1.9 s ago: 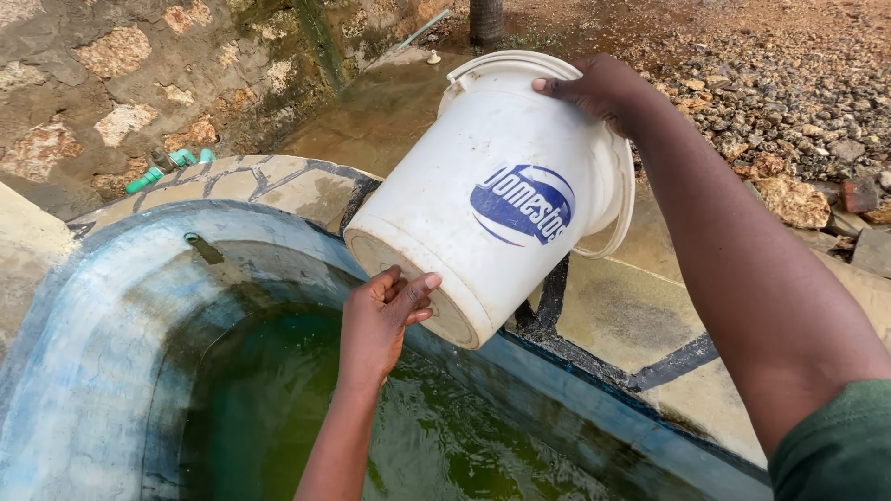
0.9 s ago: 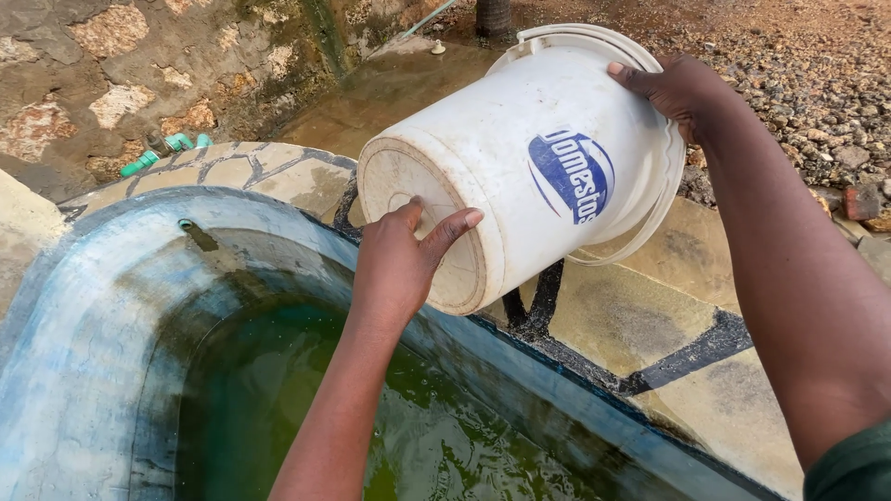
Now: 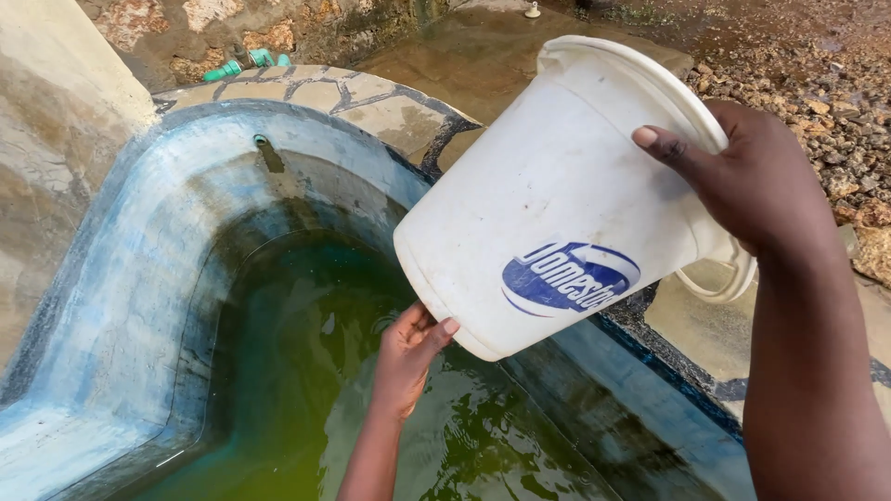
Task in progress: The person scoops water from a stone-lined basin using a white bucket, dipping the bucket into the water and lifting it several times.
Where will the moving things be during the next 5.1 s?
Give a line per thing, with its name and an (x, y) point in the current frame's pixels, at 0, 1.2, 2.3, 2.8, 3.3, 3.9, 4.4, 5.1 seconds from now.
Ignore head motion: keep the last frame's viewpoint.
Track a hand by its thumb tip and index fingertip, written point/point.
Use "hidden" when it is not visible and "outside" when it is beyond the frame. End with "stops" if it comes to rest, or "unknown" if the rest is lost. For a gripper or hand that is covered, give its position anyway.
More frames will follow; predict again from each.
white Domestos plastic bucket: (557, 202) outside (354, 349) (517, 227) (600, 182) (609, 174) (633, 160) (646, 151)
left hand: (445, 327)/(444, 296) outside unknown
right hand: (632, 140)/(650, 153) outside (344, 400)/(354, 393) (548, 128)/(585, 113) (682, 78)/(705, 111) (680, 67)/(697, 93) (710, 48)/(740, 72) (729, 39)/(749, 79)

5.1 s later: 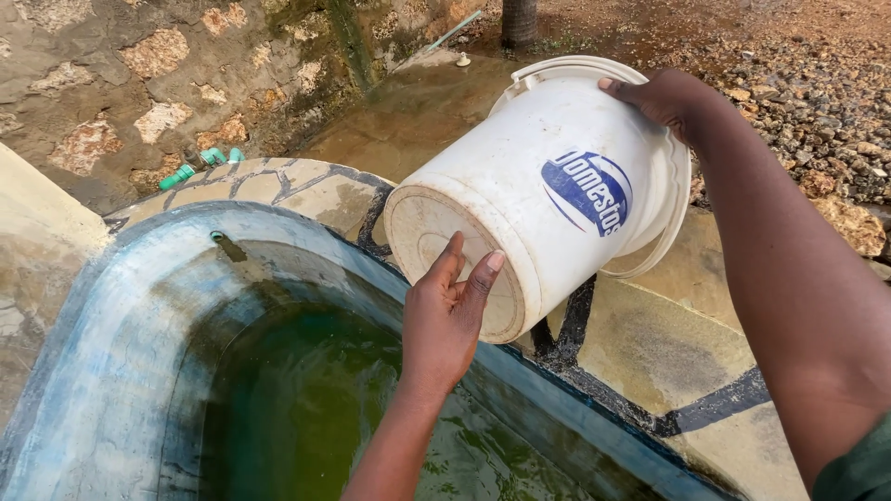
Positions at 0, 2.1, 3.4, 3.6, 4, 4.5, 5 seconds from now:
white Domestos plastic bucket: (540, 198) outside (303, 417) (378, 349) (482, 273) (513, 250) (539, 221)
left hand: (494, 269)/(456, 232) outside unknown
right hand: (597, 82)/(630, 110) outside (299, 454)/(332, 452) (342, 302)/(385, 305) (478, 157)/(538, 165) (532, 135)/(575, 140) (587, 104)/(631, 120)

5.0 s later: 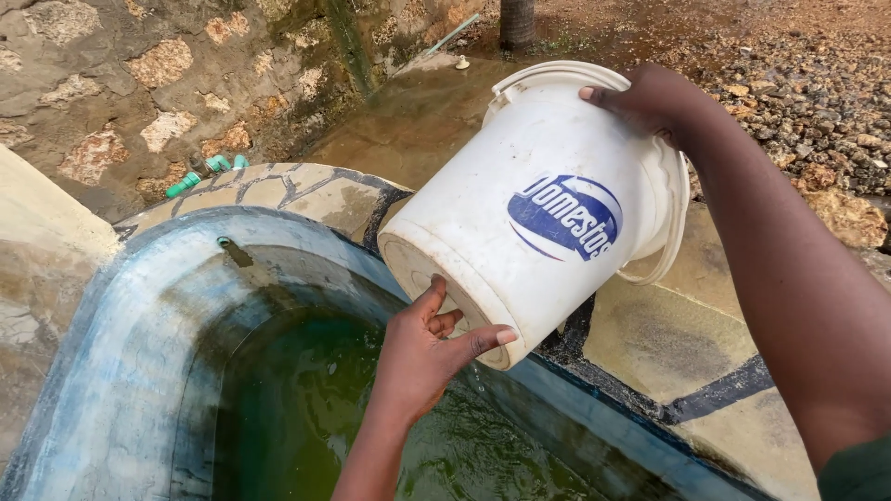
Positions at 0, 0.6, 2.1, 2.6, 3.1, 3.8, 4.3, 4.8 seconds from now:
white Domestos plastic bucket: (536, 213) (572, 186) (366, 320) outside outside outside (323, 470) (422, 345)
left hand: (503, 331)/(437, 275) (543, 265)/(480, 212) (271, 496)/(300, 450) outside outside outside unknown
right hand: (581, 98)/(626, 113) (648, 79)/(686, 101) (447, 335)/(429, 311) outside outside outside outside/(319, 494) (374, 266)/(411, 270)

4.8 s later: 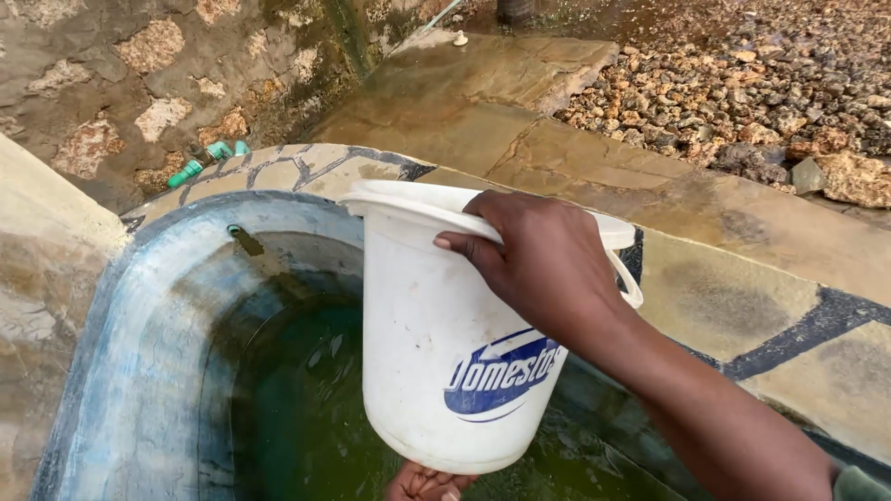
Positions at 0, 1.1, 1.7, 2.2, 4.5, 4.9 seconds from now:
white Domestos plastic bucket: (473, 323) (589, 204) (617, 171) (637, 146) outside outside
left hand: (455, 477)/(435, 445) (561, 328)/(548, 319) (581, 254)/(519, 236) (612, 195)/(540, 221) outside outside
right hand: (443, 238)/(479, 242) (593, 64)/(647, 83) (675, 25)/(731, 61) (738, 17)/(787, 55) outside outside

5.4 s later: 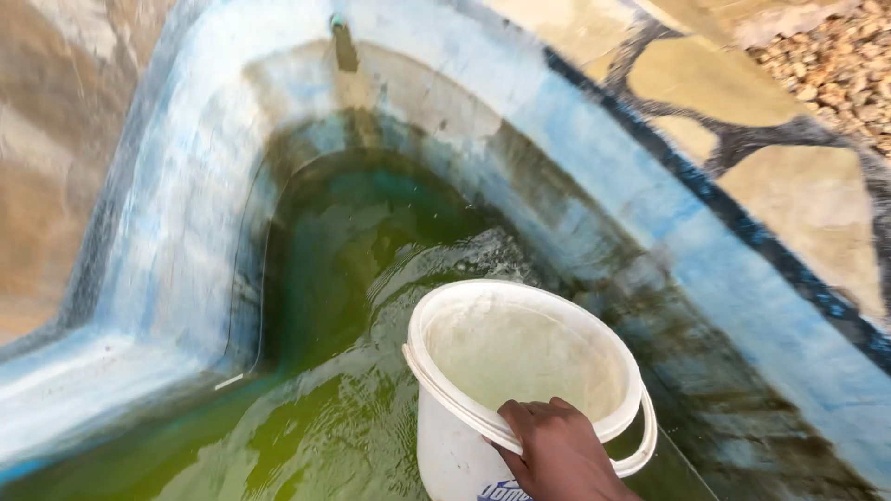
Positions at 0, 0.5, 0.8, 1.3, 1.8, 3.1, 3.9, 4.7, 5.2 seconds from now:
white Domestos plastic bucket: (515, 390) (738, 257) outside outside outside outside outside (685, 288) outside
right hand: (492, 441)/(512, 440) outside outside outside outside outside outside (711, 379)/(713, 357) (364, 493)/(377, 467)

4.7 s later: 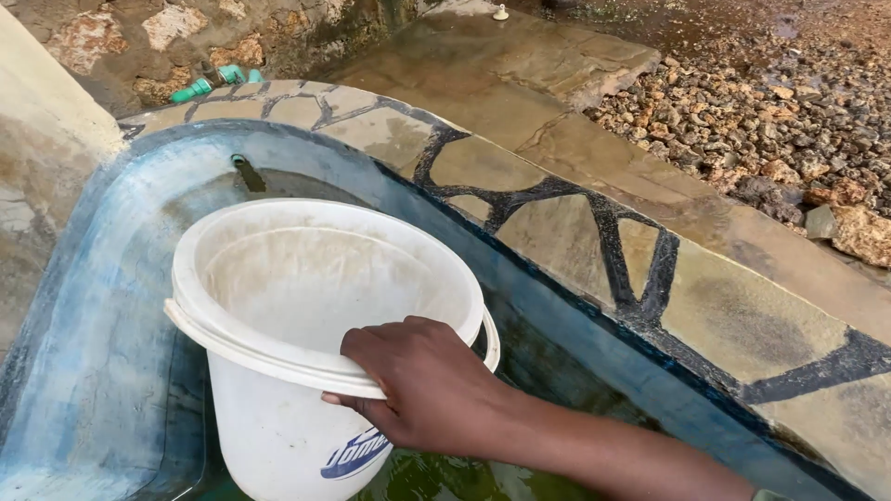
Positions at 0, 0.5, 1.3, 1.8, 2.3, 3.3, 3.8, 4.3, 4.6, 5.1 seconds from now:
white Domestos plastic bucket: (323, 341) outside outside (383, 471) (445, 333) (673, 192) (706, 163) (766, 141) (779, 140) (725, 166)
right hand: (336, 399)/(366, 383) outside outside outside (485, 289)/(499, 285) (751, 79)/(770, 114) (845, 61)/(845, 98) outside outside (873, 86)/(890, 135)

